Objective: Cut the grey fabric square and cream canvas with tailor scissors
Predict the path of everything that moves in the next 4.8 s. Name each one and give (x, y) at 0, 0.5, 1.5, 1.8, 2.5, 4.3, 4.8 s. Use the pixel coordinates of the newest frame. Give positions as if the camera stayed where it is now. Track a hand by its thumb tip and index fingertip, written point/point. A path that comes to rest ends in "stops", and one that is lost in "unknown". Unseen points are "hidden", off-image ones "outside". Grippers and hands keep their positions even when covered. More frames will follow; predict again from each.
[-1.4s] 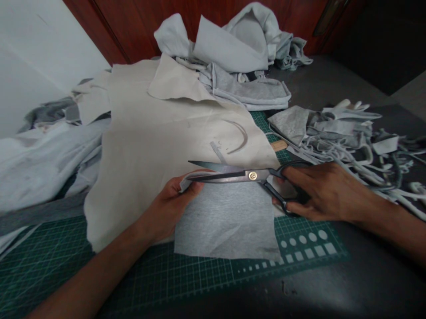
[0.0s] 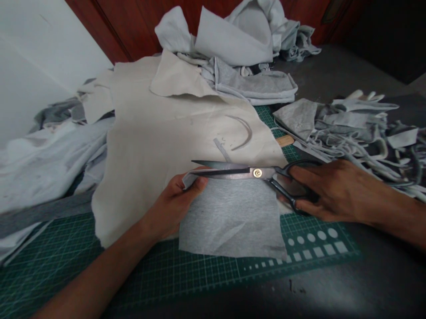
left hand: (213, 179)/(217, 182) (214, 179)/(211, 187) (213, 182)/(219, 188) (212, 182)/(217, 187) (212, 181)/(209, 192) (211, 183)/(209, 188) unknown
right hand: (291, 195)/(293, 189) (293, 194)/(295, 190) (294, 196)/(295, 194) (295, 196)/(296, 194) (296, 196)/(293, 192) (300, 202)/(295, 200) (300, 202)/(293, 200)

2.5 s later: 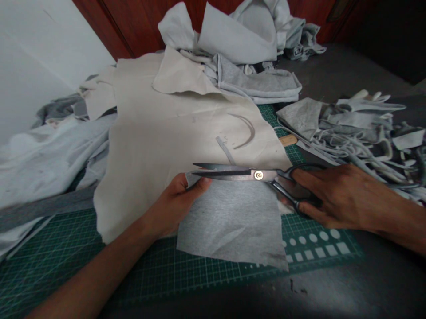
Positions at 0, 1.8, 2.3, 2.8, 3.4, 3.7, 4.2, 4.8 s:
black tailor scissors: (258, 175) (260, 177) (259, 178) (259, 181) (261, 183) stops
grey fabric square: (232, 219) (232, 221) hidden hidden (237, 228) stops
right hand: (298, 196)/(295, 191) (302, 202)/(298, 200) (303, 202)/(295, 200) (301, 201)/(297, 201) (302, 200)/(298, 200) (303, 200)/(299, 200) (305, 201)/(301, 200) (307, 203)/(300, 204)

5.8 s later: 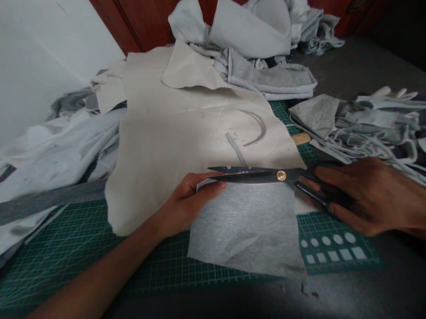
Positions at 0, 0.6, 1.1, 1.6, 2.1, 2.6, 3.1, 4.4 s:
grey fabric square: (246, 226) (245, 230) (245, 233) (245, 234) (247, 235) (244, 233) stops
left hand: (227, 184)/(230, 185) (228, 190)/(227, 203) (228, 192)/(227, 202) (230, 193)/(225, 206) (229, 192)/(229, 196) (227, 189)/(228, 198) (224, 189)/(219, 202) (222, 186)/(224, 185)
right hand: (328, 195)/(323, 197) (326, 195)/(321, 196) (321, 200)/(316, 200) (323, 201)/(317, 202) (328, 200)/(321, 204) (328, 199)/(322, 200) (325, 202)/(320, 205) (329, 201)/(321, 204)

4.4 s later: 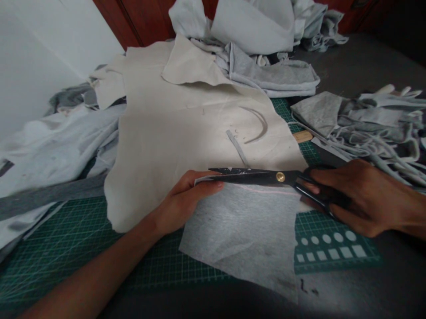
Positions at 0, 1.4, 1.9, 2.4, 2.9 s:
black tailor scissors: (280, 177) (276, 176) (276, 172) (273, 171) (384, 77)
left hand: (223, 183)/(224, 182) (223, 182)/(224, 191) (223, 180)/(231, 195) (225, 178)/(240, 184) (226, 176)/(242, 180)
right hand: (330, 200)/(322, 202) (322, 199)/(313, 198) (323, 199)/(314, 198) (322, 198)/(313, 196) outside/(386, 150)

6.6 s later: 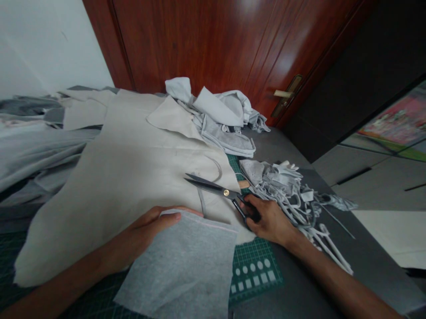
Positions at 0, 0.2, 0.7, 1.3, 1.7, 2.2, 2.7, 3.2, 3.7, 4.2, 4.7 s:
black tailor scissors: (226, 192) (226, 192) (227, 187) (235, 185) (235, 198) (224, 212) (223, 214) (223, 213) (223, 213) (223, 211) (237, 192)
grey fabric square: (181, 268) (182, 267) (186, 251) (186, 260) (184, 261) (187, 264) (187, 267) (187, 266) (187, 264) (188, 261) (184, 258)
left hand: (180, 212)/(190, 215) (181, 211)/(191, 214) (179, 204)/(192, 205) (186, 213)/(195, 203) (183, 213)/(180, 217) (181, 218)/(188, 214) (181, 220)/(190, 211) (184, 218)/(191, 211) (187, 217)/(190, 211) (188, 216)/(189, 203) (182, 209)/(178, 217)
right hand: (248, 216)/(242, 209) (248, 216)/(241, 206) (247, 214)/(239, 205) (249, 212)/(246, 208) (252, 226)/(250, 218) (251, 237)/(243, 225) (251, 238)/(242, 229) (251, 236)/(241, 227) (250, 234)/(239, 226) (249, 232)/(239, 227) (249, 220)/(248, 219)

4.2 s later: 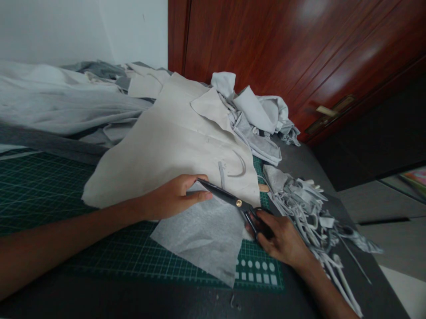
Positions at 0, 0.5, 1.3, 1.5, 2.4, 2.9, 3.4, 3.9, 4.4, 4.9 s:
black tailor scissors: (239, 203) (256, 191) (252, 194) (246, 197) (247, 199) (256, 195) (251, 197) (249, 198) stops
grey fabric square: (204, 232) (203, 227) (202, 215) (202, 215) (203, 215) (203, 213) (203, 214) (202, 215) (199, 216) (199, 216)
left hand: (213, 194)/(213, 185) (211, 186)/(204, 192) (205, 177)/(209, 181) (205, 177)/(211, 178) (206, 177)/(207, 185) (207, 177)/(211, 183) (207, 178)/(212, 183) (208, 179)/(209, 182) (206, 178)/(204, 184) (206, 178)/(204, 183)
right hand: (260, 230)/(251, 222) (262, 219)/(262, 218) (266, 225)/(263, 214) (266, 226)/(261, 215) (266, 228)/(260, 216) (273, 221)/(269, 211) (271, 223)/(265, 210) (270, 227)/(264, 214) (270, 228)/(263, 215) (269, 229)/(261, 217)

